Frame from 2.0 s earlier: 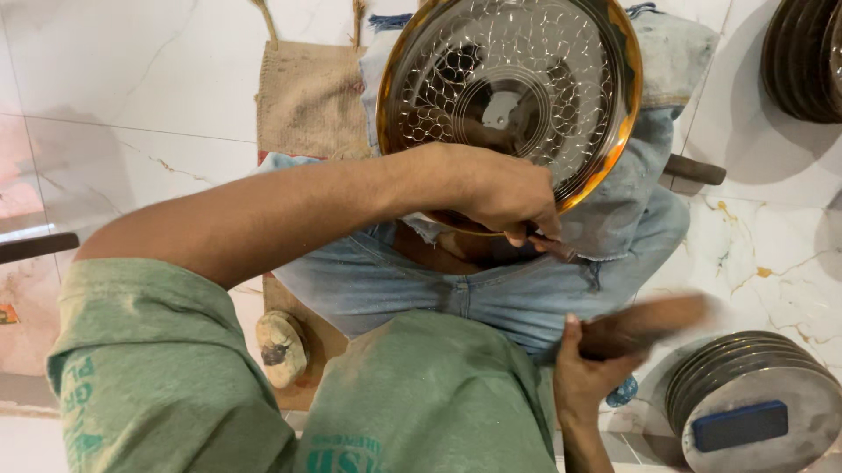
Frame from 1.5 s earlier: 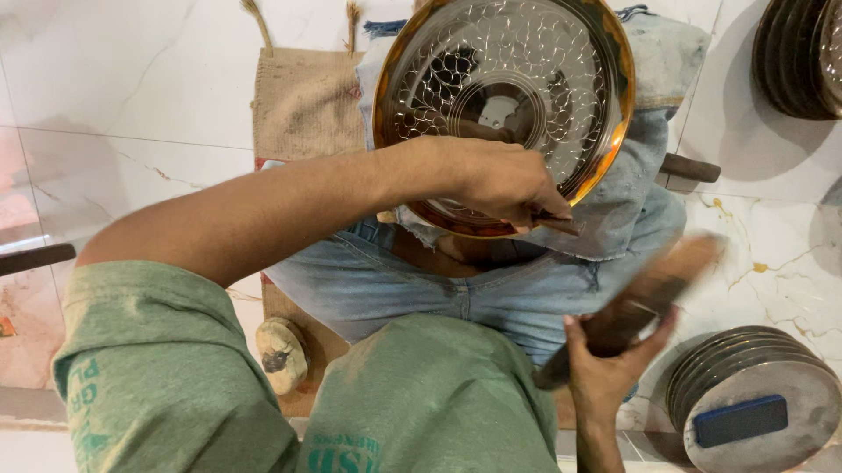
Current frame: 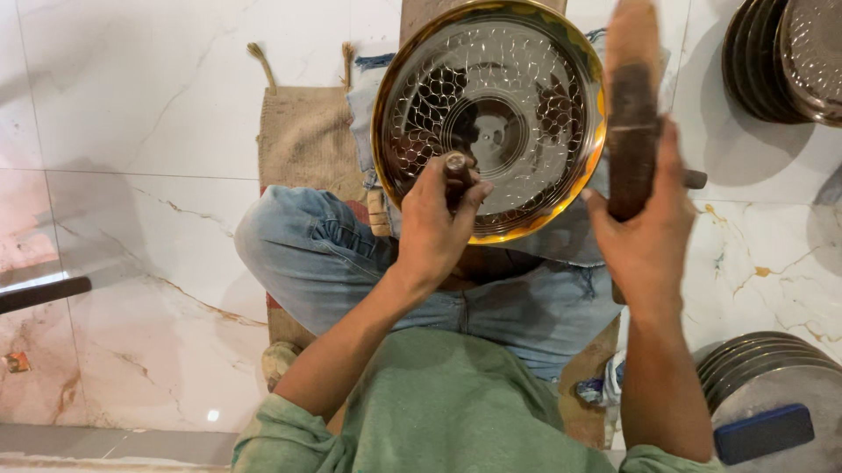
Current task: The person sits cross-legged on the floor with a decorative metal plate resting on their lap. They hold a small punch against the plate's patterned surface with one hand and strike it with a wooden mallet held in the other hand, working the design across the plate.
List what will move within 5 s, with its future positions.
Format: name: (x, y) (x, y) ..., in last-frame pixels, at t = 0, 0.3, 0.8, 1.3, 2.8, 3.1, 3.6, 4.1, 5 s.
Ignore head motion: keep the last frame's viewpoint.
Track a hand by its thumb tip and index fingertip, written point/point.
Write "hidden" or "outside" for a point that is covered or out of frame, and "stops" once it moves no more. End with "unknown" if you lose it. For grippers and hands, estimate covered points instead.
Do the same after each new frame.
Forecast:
wooden mallet: (631, 131) (662, 142) (574, 141) (703, 175) (746, 232) (689, 122) (606, 119) (680, 193) (680, 274)
small metal punch: (457, 173) (464, 167) (473, 168) (533, 174) (456, 155) (451, 169) (472, 148) (532, 170) (550, 184)
left hand: (486, 186)/(466, 160) (487, 183)/(467, 153) (490, 181)/(480, 148) (519, 199)/(546, 164) (483, 167)/(460, 136) (479, 175)/(455, 160) (490, 170)/(478, 138) (512, 191)/(552, 155) (521, 204)/(566, 171)
right hand: (589, 197)/(689, 127) (598, 202)/(675, 119) (617, 168)/(586, 56) (637, 240)/(681, 176) (632, 230)/(670, 205) (609, 192)/(669, 121) (649, 175)/(618, 107) (650, 246)/(686, 182) (603, 281)/(705, 261)

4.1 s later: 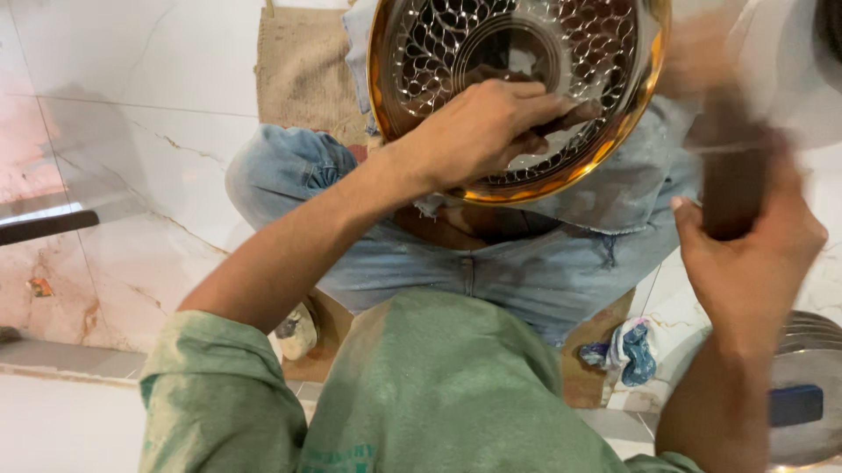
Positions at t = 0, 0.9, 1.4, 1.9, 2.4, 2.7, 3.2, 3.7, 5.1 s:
wooden mallet: (732, 158) (712, 250) (746, 151) (699, 53) (654, 55) (690, 119) (696, 219) (724, 201) (658, 41)
small metal punch: (559, 121) (578, 138) (559, 113) (460, 104) (498, 78) (550, 91) (588, 95) (580, 125) (484, 74)
left hand: (533, 145)/(585, 104) (542, 160)/(599, 124) (538, 135)/(574, 93) (496, 111)/(468, 96) (513, 107)/(502, 73) (536, 118)/(561, 69) (556, 128)/(601, 86) (550, 135)/(597, 115) (505, 99)/(489, 65)
right hand: (684, 217)/(742, 145) (624, 250)/(744, 237) (684, 210)/(764, 150) (636, 165)/(706, 105) (732, 117)/(713, 8) (714, 178)/(793, 95) (613, 261)/(716, 223) (637, 234)/(740, 189) (713, 135)/(743, 56)

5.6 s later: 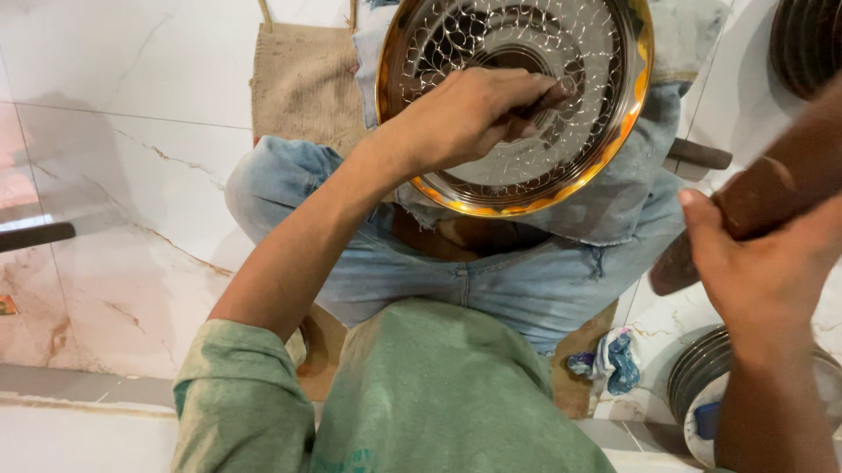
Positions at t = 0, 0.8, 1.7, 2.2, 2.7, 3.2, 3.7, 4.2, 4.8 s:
wooden mallet: (776, 187) (644, 135) (668, 243) (666, 254) (684, 256) (684, 138) (537, 123) (635, 198) (658, 244)
small metal punch: (542, 101) (422, 118) (361, 79) (398, 98) (532, 129) (506, 129) (443, 146) (526, 120) (557, 164)
left hand: (530, 131)/(554, 93) (453, 120)/(433, 106) (387, 78)/(362, 58) (431, 107)/(407, 80) (519, 158)/(550, 110) (505, 149)/(522, 111) (471, 140)/(448, 130) (524, 142)/(533, 102) (525, 180)/(579, 158)
right hand: (692, 191)/(803, 138) (575, 189)/(661, 144) (585, 250)/(631, 228) (589, 258)/(628, 243) (606, 266)/(695, 241) (650, 213)/(704, 114) (619, 172)/(539, 67) (638, 242)/(697, 172) (597, 282)/(700, 258)

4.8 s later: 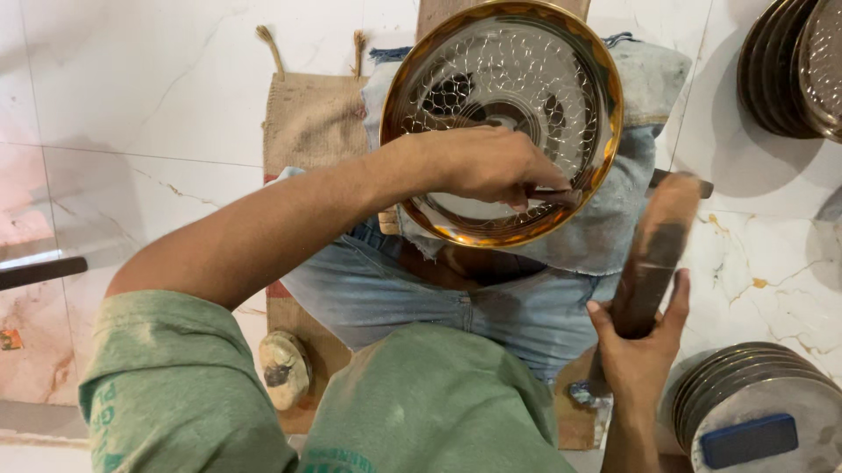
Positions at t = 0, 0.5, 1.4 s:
wooden mallet: (650, 269) (680, 241) (579, 155)
small metal punch: (550, 196) (540, 177) (448, 172)
left hand: (520, 211)/(570, 190) (521, 200)/(558, 169) (472, 171)/(454, 159)
right hand: (595, 307)/(690, 282) (608, 275)/(678, 220) (653, 196)/(566, 108)

